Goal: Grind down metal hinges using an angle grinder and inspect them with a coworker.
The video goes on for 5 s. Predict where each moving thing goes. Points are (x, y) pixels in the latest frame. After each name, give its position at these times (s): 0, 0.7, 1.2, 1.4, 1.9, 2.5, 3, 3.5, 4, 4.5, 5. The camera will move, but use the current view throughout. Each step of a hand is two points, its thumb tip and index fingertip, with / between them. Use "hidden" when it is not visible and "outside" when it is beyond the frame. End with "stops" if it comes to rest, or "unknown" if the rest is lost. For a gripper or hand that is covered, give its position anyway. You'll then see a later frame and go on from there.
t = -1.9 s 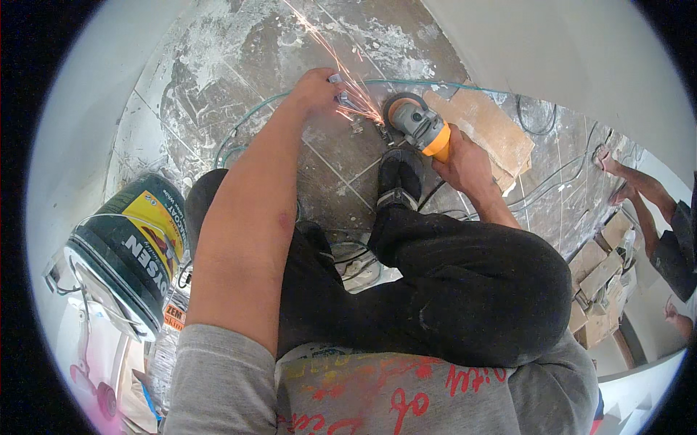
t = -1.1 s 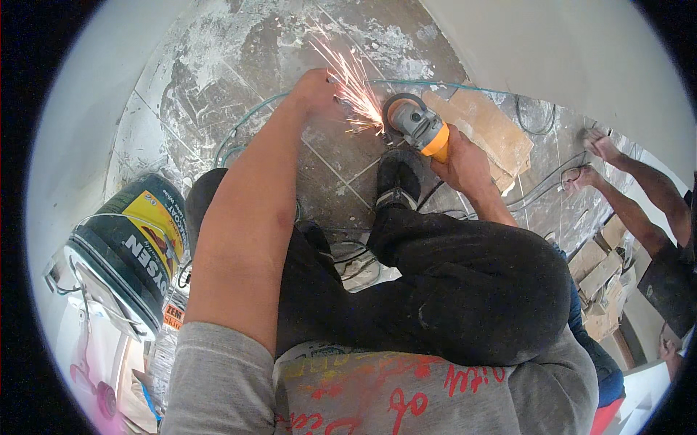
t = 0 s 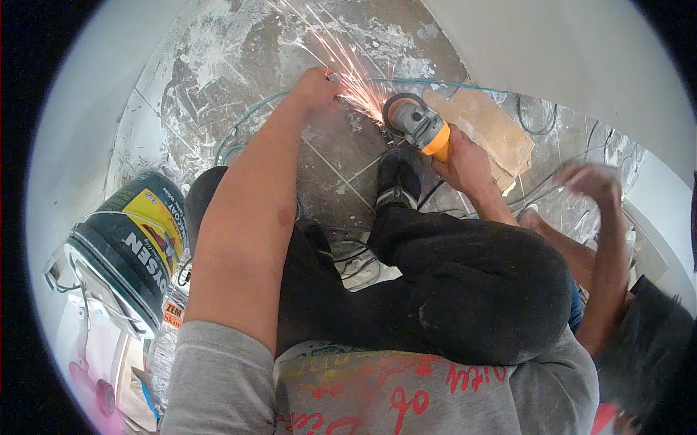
orange angle grinder: (425, 130) (427, 129) (468, 126) (474, 124) (474, 124) (474, 135) (471, 131) (459, 119) (428, 55) (430, 58) (425, 52)
silver metal hinge: (363, 113) (364, 112) (359, 111) (351, 80) (337, 63) (338, 76) (337, 82) (338, 82) (331, 85) stops
left hand: (341, 83)/(340, 78) (346, 84)/(347, 82) (338, 82)/(337, 80) (324, 39)/(316, 35) (282, 17)/(285, 24) (293, 54)/(295, 53) (310, 80)/(311, 69) (327, 68)/(330, 66) (442, 170)/(425, 140) (450, 165)/(423, 133) (443, 161)/(417, 127)
right hand: (439, 161)/(448, 129) (441, 159)/(448, 129) (457, 150)/(477, 122) (461, 147)/(478, 119) (459, 146)/(475, 114) (460, 153)/(462, 130) (456, 147)/(459, 128) (446, 132)/(446, 115) (416, 55)/(408, 46) (418, 57)/(412, 47) (411, 52)/(408, 40)

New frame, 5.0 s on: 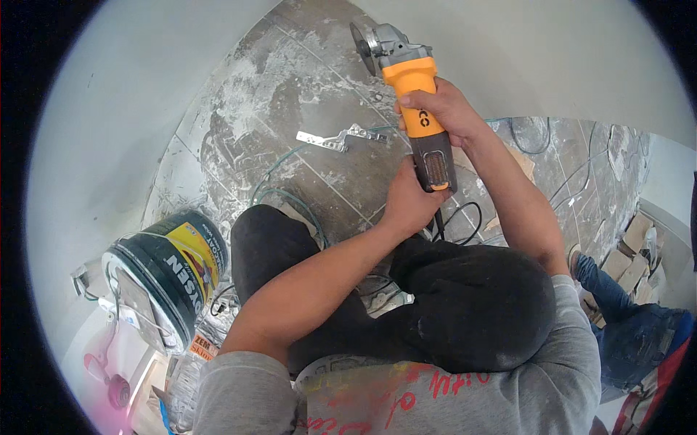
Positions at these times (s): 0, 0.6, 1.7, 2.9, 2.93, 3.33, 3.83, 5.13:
orange angle grinder: (416, 98) (419, 100) (383, 88) (372, 92) (371, 91) (374, 95) (389, 107) (389, 107)
silver metal hinge: (342, 137) (342, 137) (342, 137) (308, 138) (304, 135) (302, 114) (409, 75) hidden
left hand: (446, 189)/(420, 164) (437, 187)/(432, 166) (359, 156)/(350, 131) (291, 180)/(280, 166) (289, 177)/(278, 164) (288, 161)/(275, 149) (330, 155)/(322, 135) unknown
right hand: (402, 100)/(401, 90) (404, 104)/(404, 92) (383, 111)/(394, 83) (380, 116)/(388, 85) (379, 115)/(388, 83) (380, 120)/(393, 85) (454, 62)/(439, 32) unknown

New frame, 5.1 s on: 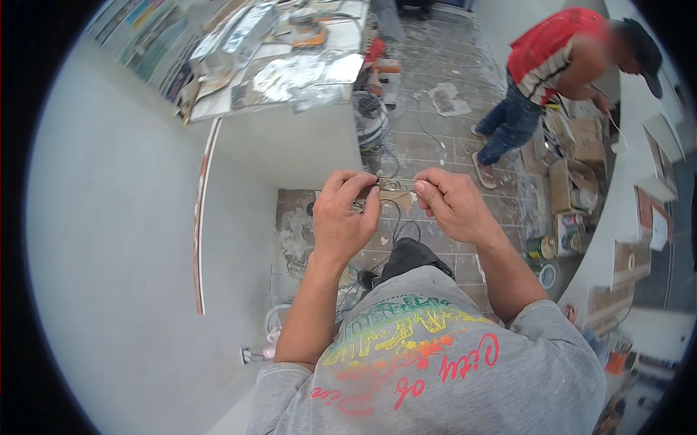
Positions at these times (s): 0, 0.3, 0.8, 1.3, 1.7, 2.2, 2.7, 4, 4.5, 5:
silver metal hinge: (392, 187) (359, 183) (351, 188) (327, 235) (334, 268) (328, 345) (346, 366) (346, 375) (350, 366) (345, 370)
left hand: (372, 192)/(373, 180) (338, 195)/(336, 187) (338, 210)/(335, 202) (326, 274)/(317, 265) (339, 291)/(331, 292) (377, 387)/(366, 388) (367, 403)/(354, 387) (371, 387)/(359, 379) (371, 375)/(358, 376) (366, 382)/(355, 379)
right hand: (418, 184)/(415, 188) (388, 173)/(389, 178) (370, 167)/(372, 169) (333, 203)/(339, 204) (332, 253)/(339, 249) (321, 305)/(335, 301) (324, 330)/(341, 327) (317, 346)/(306, 358) (325, 351)/(320, 361) (318, 351)/(308, 354)

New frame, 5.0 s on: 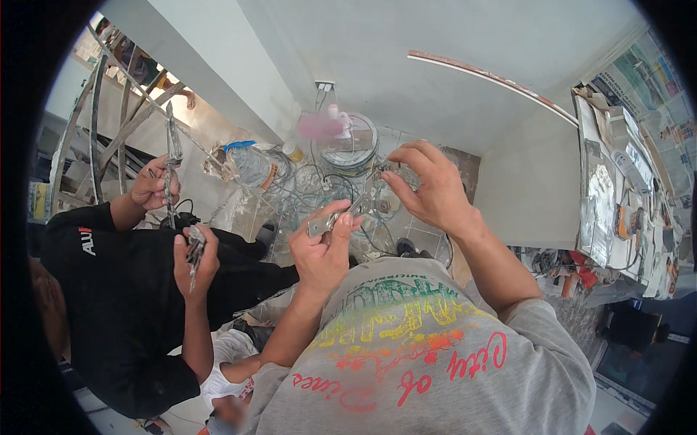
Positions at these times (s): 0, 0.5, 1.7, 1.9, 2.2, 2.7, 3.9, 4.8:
silver metal hinge: (364, 196) (352, 198) (343, 187) (357, 190) (339, 189) (353, 185) (348, 251) (292, 269)
silver metal hinge: (171, 161) (171, 161) (171, 161) (171, 161) (171, 161) (171, 161) (171, 161) (330, 108)
left hand: (345, 217)/(346, 204) (340, 218)/(340, 208) (311, 202)/(323, 196) (321, 205)/(333, 199) (308, 211)/(320, 204) (314, 205)/(327, 197) (321, 278)/(328, 265) (269, 307)/(261, 286)
right hand: (397, 172)/(399, 160) (383, 188)/(380, 176) (394, 227)/(370, 191) (401, 226)/(367, 193) (393, 227)/(355, 195) (407, 228)/(380, 189) (337, 161)/(322, 146) (361, 99)/(359, 108)

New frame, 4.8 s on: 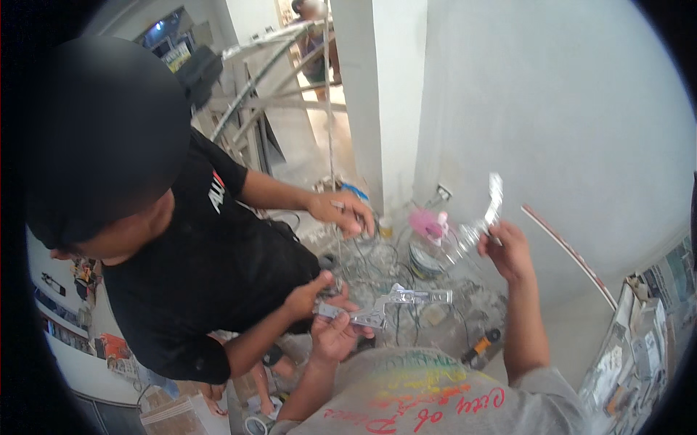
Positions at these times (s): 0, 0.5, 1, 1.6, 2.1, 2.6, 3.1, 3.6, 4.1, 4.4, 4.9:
silver metal hinge: (382, 303) (355, 243) (348, 239) hidden hidden hidden hidden hidden hidden hidden hidden
silver metal hinge: (482, 223) (512, 272) (490, 268) (490, 265) (487, 282) (431, 299) (413, 305) (421, 297) (463, 286) (505, 292) (487, 284)
left hand: (343, 316)/(349, 299) (328, 253)/(342, 247) (330, 247)/(341, 241) (451, 289)/(454, 278) (464, 296)/(462, 300) (422, 310)/(417, 316) (406, 318)/(402, 323) (410, 313)/(407, 318) (432, 297)/(437, 300) (457, 293)/(461, 297) (447, 292)/(456, 294)
right hand: (491, 227)/(486, 232) (503, 275)/(496, 281) (487, 272)/(482, 278) (480, 271)/(473, 279) (487, 294)/(479, 300) (446, 266)/(441, 235) (369, 181)/(342, 161) (393, 180)/(374, 157) (466, 295)/(457, 299) (489, 302)/(480, 310) (482, 300)/(473, 299)

